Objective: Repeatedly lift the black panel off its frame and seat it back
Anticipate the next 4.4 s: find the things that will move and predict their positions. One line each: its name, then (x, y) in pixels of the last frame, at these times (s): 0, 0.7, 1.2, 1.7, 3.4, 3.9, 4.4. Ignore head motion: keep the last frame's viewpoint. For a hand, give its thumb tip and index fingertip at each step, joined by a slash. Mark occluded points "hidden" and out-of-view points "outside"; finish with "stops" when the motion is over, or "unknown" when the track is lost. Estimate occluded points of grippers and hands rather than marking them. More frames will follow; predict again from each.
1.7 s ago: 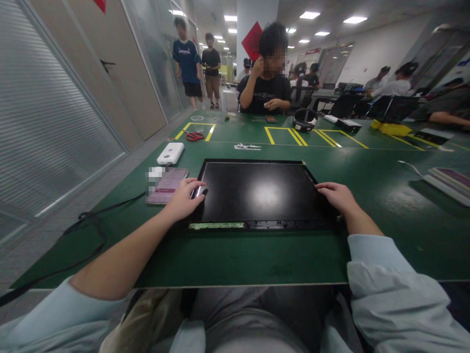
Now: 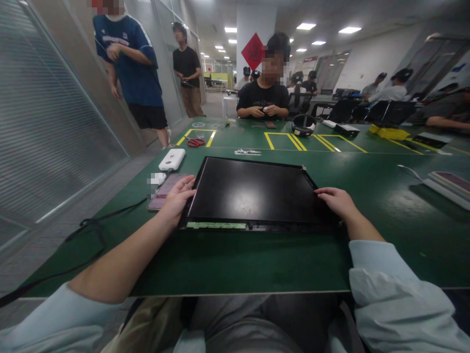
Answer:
black flat display panel: (258, 189) (259, 188) (259, 189) (260, 187) (270, 179) (316, 177) (357, 175)
left hand: (198, 191)/(196, 177) (202, 186)/(203, 181) (201, 189)/(207, 180) (204, 190)/(206, 178) (200, 186)/(208, 181) (210, 198)/(211, 188) (213, 204)/(215, 194)
right hand: (319, 195)/(315, 195) (319, 196)/(314, 194) (319, 196)/(314, 194) (318, 196)/(314, 192) (334, 180)/(331, 183) unknown

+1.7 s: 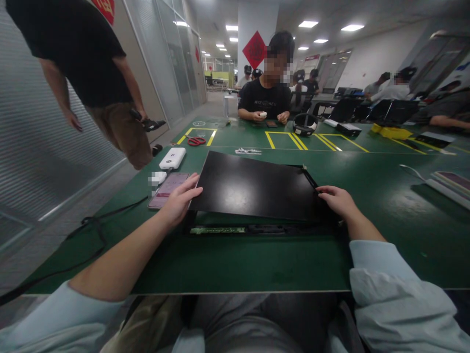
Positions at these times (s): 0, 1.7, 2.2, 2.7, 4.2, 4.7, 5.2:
black flat display panel: (260, 186) (270, 178) (316, 177) (359, 175) hidden (306, 165) (276, 175)
left hand: (204, 189)/(207, 177) (200, 185)/(208, 180) (210, 197)/(211, 187) (213, 203)/(215, 193) (214, 211)/(218, 204) (207, 193)/(206, 184) (199, 184)/(203, 180)
right hand: (319, 195)/(315, 191) (335, 180)/(332, 183) unknown

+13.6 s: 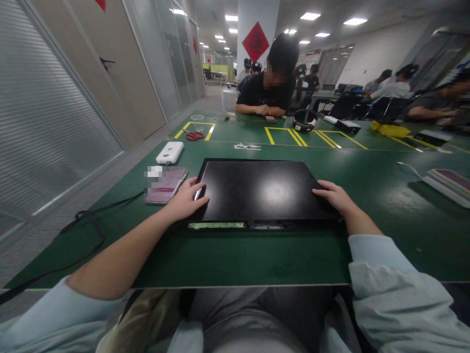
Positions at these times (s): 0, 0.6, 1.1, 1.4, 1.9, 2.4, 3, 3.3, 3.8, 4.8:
left hand: (209, 197)/(207, 186) (209, 198)/(207, 186) (208, 196)/(205, 183) (203, 192)/(197, 176) (196, 192)/(201, 179) (197, 194)/(201, 173) (198, 188)/(197, 171) (198, 189)/(197, 175) (197, 185)/(196, 171) (199, 182)/(200, 173)

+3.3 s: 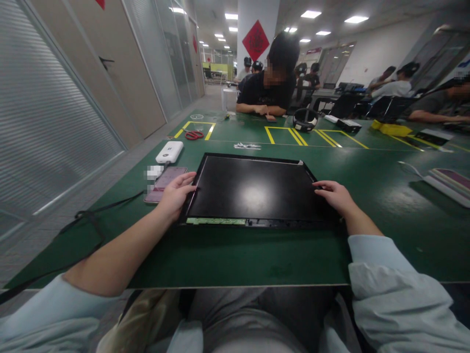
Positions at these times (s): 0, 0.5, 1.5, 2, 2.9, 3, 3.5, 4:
left hand: (197, 189)/(196, 175) (196, 185)/(195, 171) (198, 182)/(199, 173) (201, 184)/(205, 176) (214, 195)/(209, 184) (214, 195)/(209, 184) (213, 194)/(208, 182) (213, 193)/(209, 180)

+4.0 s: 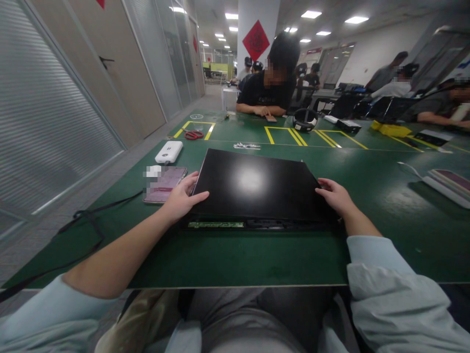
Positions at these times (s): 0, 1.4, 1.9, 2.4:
black flat display panel: (259, 184) (261, 181) (269, 178) (289, 172)
right hand: (314, 189)/(314, 181) (322, 182)/(320, 177) (335, 178)/(335, 174) (351, 180)/(353, 174)

